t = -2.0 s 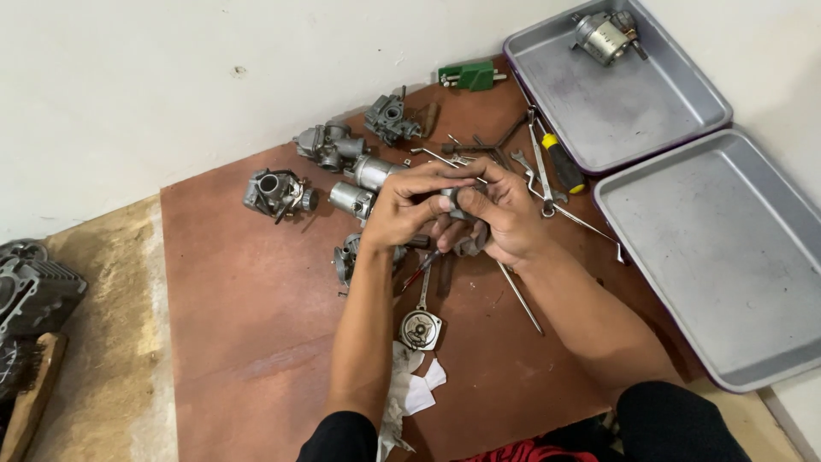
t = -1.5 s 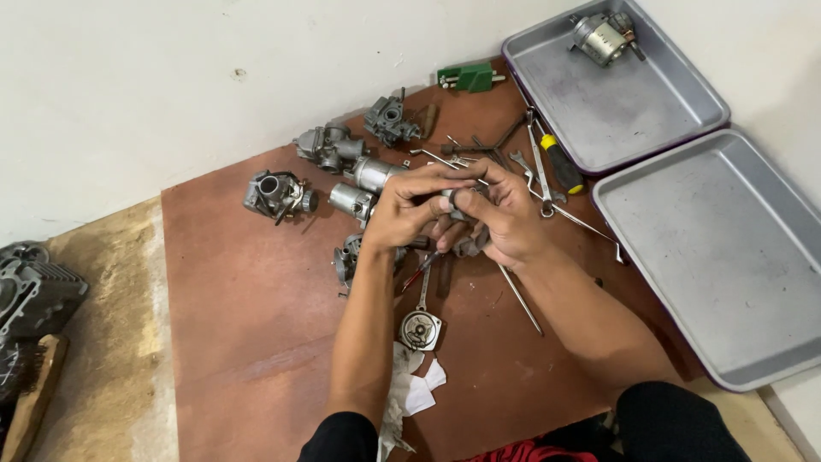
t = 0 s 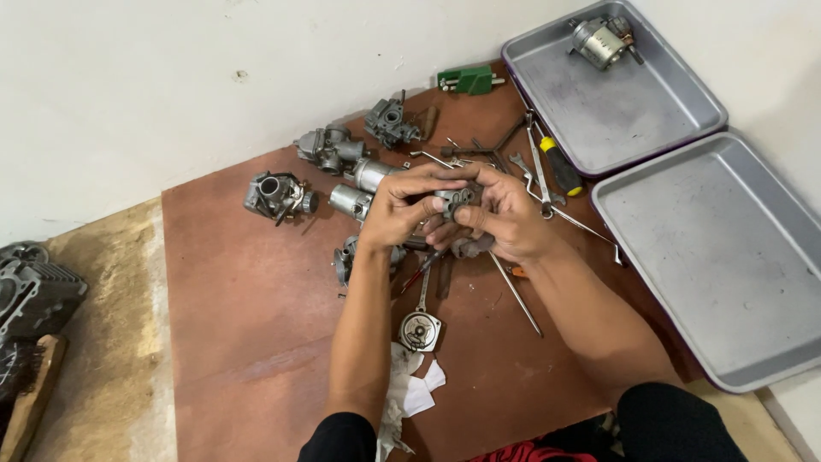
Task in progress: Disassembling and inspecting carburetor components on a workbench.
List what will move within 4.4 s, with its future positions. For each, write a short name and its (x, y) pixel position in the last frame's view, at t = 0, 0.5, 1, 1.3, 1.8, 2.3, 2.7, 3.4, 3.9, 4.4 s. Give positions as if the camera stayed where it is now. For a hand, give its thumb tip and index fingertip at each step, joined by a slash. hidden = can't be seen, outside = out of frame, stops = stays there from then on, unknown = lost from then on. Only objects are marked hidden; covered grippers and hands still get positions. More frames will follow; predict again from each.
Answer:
right hand: (458, 212)/(446, 174) (464, 194)/(447, 164) (468, 188)/(456, 173) (467, 187)/(456, 174) (470, 179)/(450, 172) (465, 199)/(453, 172) (466, 196)/(451, 170) (470, 180)/(451, 171) (464, 190)/(454, 175) (462, 197)/(448, 174)

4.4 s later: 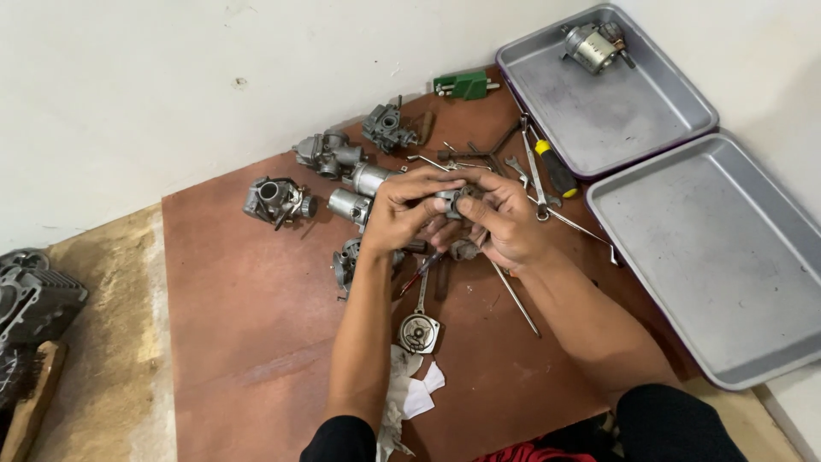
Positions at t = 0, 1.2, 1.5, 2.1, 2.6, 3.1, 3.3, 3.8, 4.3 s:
small gray metal carburetor part: (453, 201) (453, 200) (454, 202) (452, 199) (455, 196) (455, 203) (457, 193) (406, 171) (424, 181)
dirty brown rag: (468, 248) (468, 248) (468, 248) (468, 248) (468, 248) (468, 248) (468, 248) (468, 233) (482, 186)
left hand: (450, 204)/(457, 186) (450, 205)/(456, 186) (450, 206)/(457, 187) (447, 207)/(454, 188) (448, 205)/(455, 188) (450, 206)/(455, 190) (452, 201)/(456, 183) (400, 173)/(402, 155) (418, 184)/(424, 168)
right hand: (460, 199)/(446, 176) (465, 187)/(446, 177) (460, 188)/(447, 178) (452, 205)/(442, 179) (440, 209)/(434, 170) (461, 185)/(446, 178) (469, 172)/(451, 164) (472, 212)/(478, 195) (476, 187)/(476, 172)

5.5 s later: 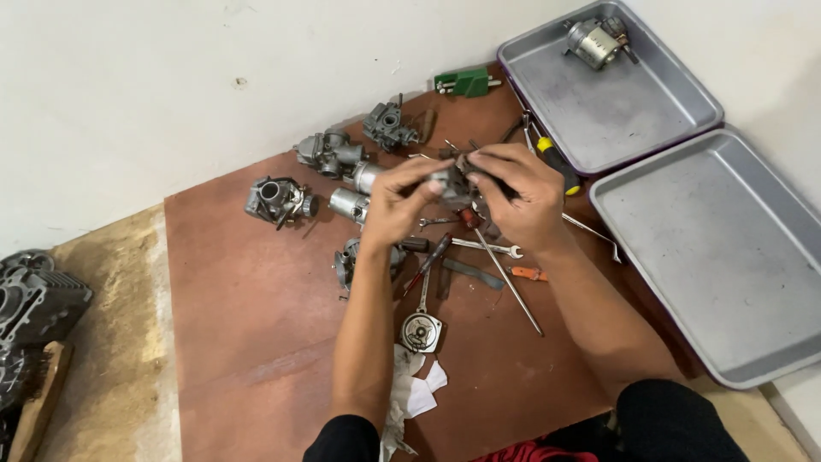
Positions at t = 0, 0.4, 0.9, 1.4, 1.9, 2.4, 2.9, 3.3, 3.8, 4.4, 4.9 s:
small gray metal carburetor part: (448, 182) (444, 176) (403, 184) (400, 204) (436, 214) (448, 213) (425, 254) (410, 257) (411, 234) (407, 226) (391, 216)
dirty brown rag: (485, 184) (467, 198) (487, 213) (488, 195) (499, 200) (509, 205) (520, 210) stops
left hand: (445, 185)/(450, 167) (443, 180)/(445, 162) (392, 184)/(407, 162) (389, 204)/(411, 184) (427, 211)/(427, 136) (424, 197)/(406, 131) (358, 214)/(343, 169) (375, 233)/(378, 205) (393, 233)/(406, 205) (405, 265)/(405, 207) (387, 236)/(389, 194)
right hand: (472, 170)/(468, 160) (471, 178)/(463, 175) (478, 198)/(470, 195) (468, 195)/(462, 178) (439, 238)/(440, 196) (446, 234)/(451, 196) (440, 274)/(423, 243) (416, 278)/(411, 246) (411, 255)/(417, 220) (404, 250)/(412, 217) (402, 242)/(412, 201)

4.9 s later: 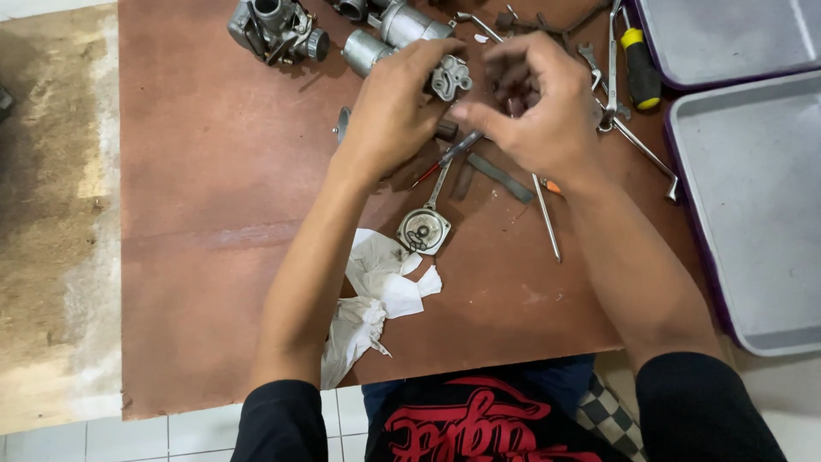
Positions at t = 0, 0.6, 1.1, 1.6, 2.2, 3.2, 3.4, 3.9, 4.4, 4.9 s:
small gray metal carburetor part: (449, 77) (430, 59) (442, 74) (448, 75) (455, 87) (473, 104) (471, 106) (476, 109) stops
black rubber gasket: (417, 239) (418, 236) (417, 234) (421, 233) (478, 103) stops
left hand: (434, 105)/(457, 44) (426, 81)/(438, 18) (421, 94)/(463, 31) (434, 96)/(466, 34) (443, 105)/(472, 48) (488, 117)/(490, 68) (485, 123)/(492, 73) (475, 117)/(491, 82) (483, 121)/(494, 75) (484, 119)/(493, 82)
right hand: (455, 115)/(486, 59) (432, 232)/(430, 226) (428, 237)/(433, 231) (432, 243)/(436, 236) (497, 124)/(488, 103) (498, 113)/(495, 97) (495, 114)/(490, 97) (506, 106)/(501, 89) (514, 100)/(514, 75) (509, 110)/(501, 91)

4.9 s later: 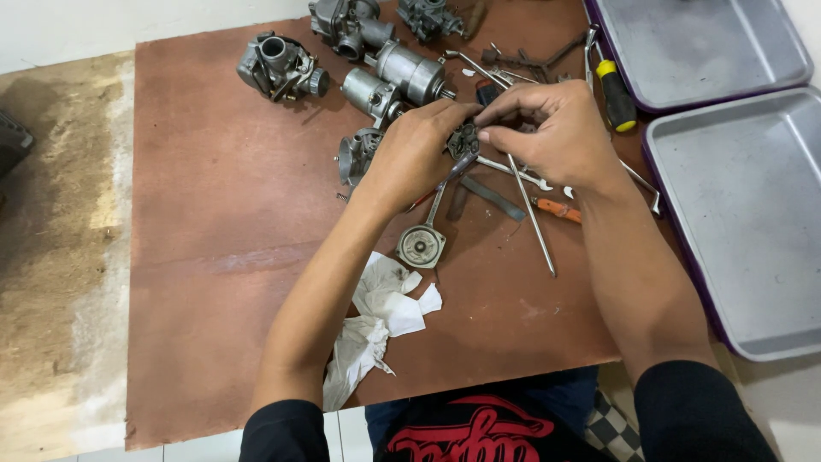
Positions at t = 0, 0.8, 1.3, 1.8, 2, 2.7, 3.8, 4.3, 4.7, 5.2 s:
small gray metal carburetor part: (462, 140) (460, 146) (456, 136) (461, 132) (460, 133) (464, 134) (485, 116) stops
black rubber gasket: (466, 137) (461, 145) (458, 137) (462, 132) (462, 133) (464, 134) (482, 116) stops
left hand: (468, 146)/(473, 115) (456, 150)/(474, 123) (433, 152)/(478, 105) (440, 149)/(477, 93) (466, 148)/(471, 103) (448, 145)/(459, 47) (479, 190)/(478, 102) (474, 138)/(472, 140) stops
right hand: (489, 137)/(481, 121) (478, 146)/(472, 136) (460, 160)/(468, 133) (487, 127)/(482, 111) (478, 131)/(476, 120) (479, 136)/(476, 111) (502, 110)/(496, 95) stops

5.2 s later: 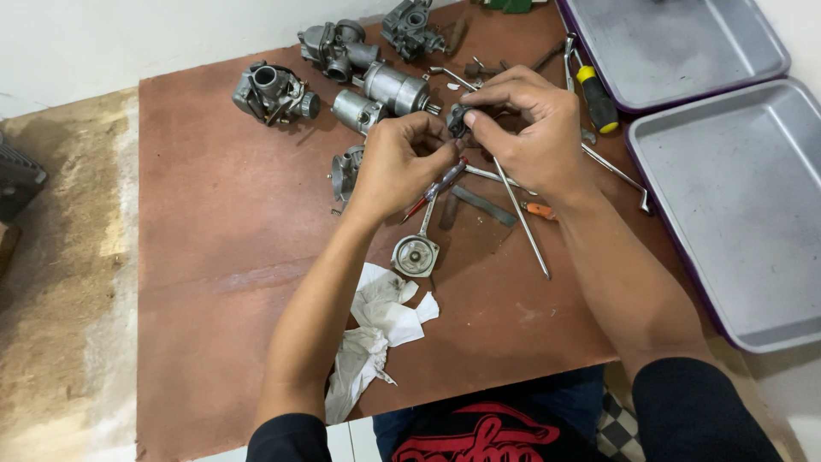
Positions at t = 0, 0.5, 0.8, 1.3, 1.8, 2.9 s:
small gray metal carburetor part: (458, 122) (464, 118) (469, 117) (463, 118) (464, 120) (442, 117)
left hand: (454, 150)/(450, 152) (454, 147)/(452, 143) (463, 132)/(461, 149) (449, 120)/(444, 157) (447, 120)/(443, 157) (324, 71)/(390, 122)
right hand: (473, 118)/(468, 103) (465, 127)/(471, 106) (468, 131)/(471, 102) (482, 119)/(464, 97) (492, 118)/(465, 99) (464, 135)/(448, 101)

